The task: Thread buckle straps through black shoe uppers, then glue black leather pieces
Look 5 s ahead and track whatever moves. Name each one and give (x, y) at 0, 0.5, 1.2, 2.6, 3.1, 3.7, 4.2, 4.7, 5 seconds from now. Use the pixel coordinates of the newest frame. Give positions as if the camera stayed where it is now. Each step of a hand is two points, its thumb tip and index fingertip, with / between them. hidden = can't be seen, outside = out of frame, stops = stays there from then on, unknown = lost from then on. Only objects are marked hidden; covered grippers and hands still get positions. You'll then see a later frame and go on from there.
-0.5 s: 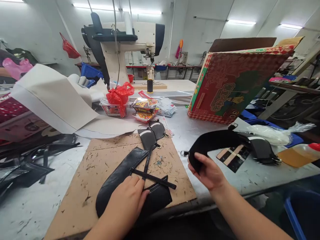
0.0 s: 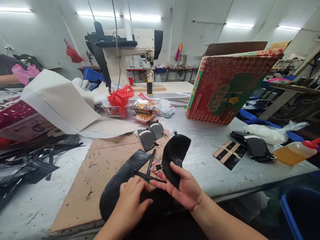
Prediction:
black shoe upper with crossed straps: (122, 180) (118, 183) (124, 190) (125, 184) (132, 186) stops
black heel piece with metal buckles: (174, 157) (206, 149) (189, 145) (213, 165) (210, 166) (210, 167) (206, 167) (197, 164) (198, 163)
left hand: (146, 200)/(148, 195) (141, 178)/(142, 173) (143, 166)/(139, 167) (167, 199)/(171, 191) (178, 188)/(182, 183) (179, 185)/(181, 185) (177, 193)/(181, 186) (178, 179)/(174, 187) (179, 175)/(173, 183)
right hand: (170, 162)/(163, 160) (190, 155)/(188, 155) (175, 149)/(174, 148) (193, 178)/(193, 172) (185, 182)/(187, 169) (181, 181)/(183, 171) (180, 182)/(181, 173) (180, 189)/(178, 173) (177, 185)/(178, 171)

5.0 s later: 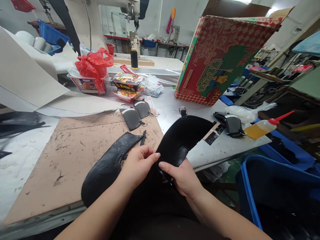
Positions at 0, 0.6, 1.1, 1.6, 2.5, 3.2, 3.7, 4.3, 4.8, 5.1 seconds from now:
black shoe upper with crossed straps: (106, 167) (103, 167) (103, 167) (103, 168) (106, 167) (106, 170) (95, 172) (82, 184) (131, 172) (130, 182)
black heel piece with metal buckles: (182, 139) (170, 148) (169, 148) (166, 152) (166, 153) (168, 153) (162, 165) (153, 202) (156, 231) outside
left hand: (162, 153)/(155, 161) (159, 154)/(158, 155) (159, 152)/(157, 153) (157, 166)/(160, 153) (163, 157)/(158, 151) (165, 156)/(162, 151) (155, 176)/(154, 177) (126, 236)/(143, 194) unknown
right hand: (159, 162)/(160, 150) (162, 170)/(161, 159) (161, 167)/(163, 158) (165, 165)/(163, 156) (163, 167)/(165, 160) (163, 168)/(158, 158) (168, 218)/(169, 209) (128, 162)/(123, 163) (163, 196)/(151, 208) (137, 221)/(133, 225)

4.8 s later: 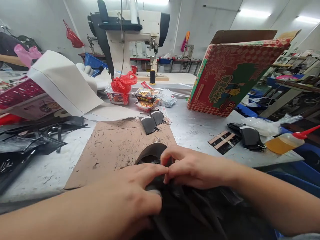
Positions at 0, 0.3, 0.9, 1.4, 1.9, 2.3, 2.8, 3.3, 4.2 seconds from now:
black shoe upper with crossed straps: (151, 157) (151, 164) (149, 165) (147, 166) (149, 165) (158, 157) (147, 151) (153, 148) (147, 151)
black heel piece with metal buckles: (167, 197) (156, 211) (154, 207) (153, 208) (153, 208) (148, 196) (151, 201) (155, 196) (157, 191)
right hand: (173, 175)/(164, 183) (155, 189)/(151, 192) (159, 185)/(148, 180) (159, 186)/(150, 181) (161, 185)/(152, 182) (157, 183)/(159, 177) (158, 188)/(163, 186) (159, 176)/(163, 176) (165, 171)/(168, 166)

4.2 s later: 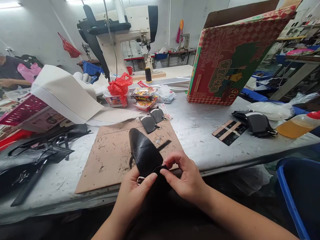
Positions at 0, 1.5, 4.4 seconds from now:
black shoe upper with crossed straps: (145, 152) (155, 154) (132, 133)
black heel piece with metal buckles: (158, 190) (171, 197) (151, 164)
left hand: (156, 173)/(156, 163) (164, 195)/(171, 190) (142, 176)/(147, 161)
right hand: (164, 169)/(166, 165) (161, 175)/(159, 172) (154, 198)/(138, 175)

